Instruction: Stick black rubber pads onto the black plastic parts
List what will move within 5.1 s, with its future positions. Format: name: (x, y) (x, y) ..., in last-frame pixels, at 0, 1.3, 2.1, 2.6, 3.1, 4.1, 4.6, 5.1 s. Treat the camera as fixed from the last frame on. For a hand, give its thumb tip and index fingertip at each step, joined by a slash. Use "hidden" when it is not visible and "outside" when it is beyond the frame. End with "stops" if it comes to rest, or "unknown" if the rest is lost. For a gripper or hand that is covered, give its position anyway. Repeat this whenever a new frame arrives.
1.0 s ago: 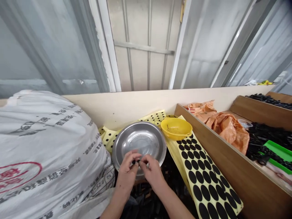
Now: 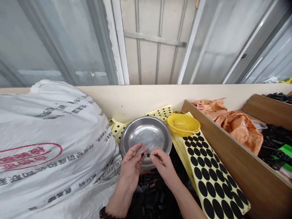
stainless steel bowl: (146, 140) (146, 140) (146, 140) (146, 140) (147, 145) (151, 146) (149, 146) (149, 144)
small black rubber pad: (143, 155) (146, 161) (149, 161) (150, 155) (122, 123) hidden hidden hidden
left hand: (143, 152)/(140, 146) (138, 153)/(142, 149) (146, 157)/(147, 161) (148, 155)/(148, 161) (125, 122)/(122, 123) (123, 133)/(120, 132) unknown
right hand: (151, 156)/(150, 161) (151, 160)/(147, 162) (152, 161)/(153, 163) (156, 155)/(152, 156) (150, 173)/(148, 168) (155, 163)/(153, 168) (153, 171)/(152, 169) (152, 168)/(150, 168)

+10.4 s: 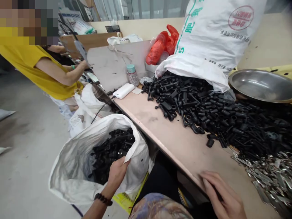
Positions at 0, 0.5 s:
left hand: (128, 157)/(130, 162) (143, 168)/(141, 172)
right hand: (206, 185)/(201, 178) (162, 178)/(158, 178)

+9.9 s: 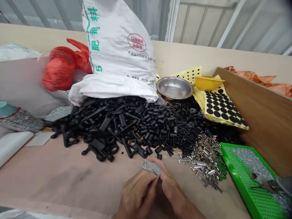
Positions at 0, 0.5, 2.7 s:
grey cloth strip: (151, 167) (161, 169) hidden
left hand: (154, 183)/(159, 184) (163, 187)/(170, 184) (236, 160)/(226, 165)

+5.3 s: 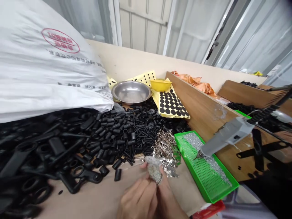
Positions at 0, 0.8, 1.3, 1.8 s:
grey cloth strip: (154, 170) (162, 169) (159, 172) (158, 177)
left hand: (151, 191)/(158, 190) (170, 198)/(165, 203) (158, 194)/(162, 191) (159, 199)/(166, 207)
right hand: (153, 172)/(145, 167) (168, 179)/(157, 171) (159, 177)/(151, 171) (153, 176)/(146, 169)

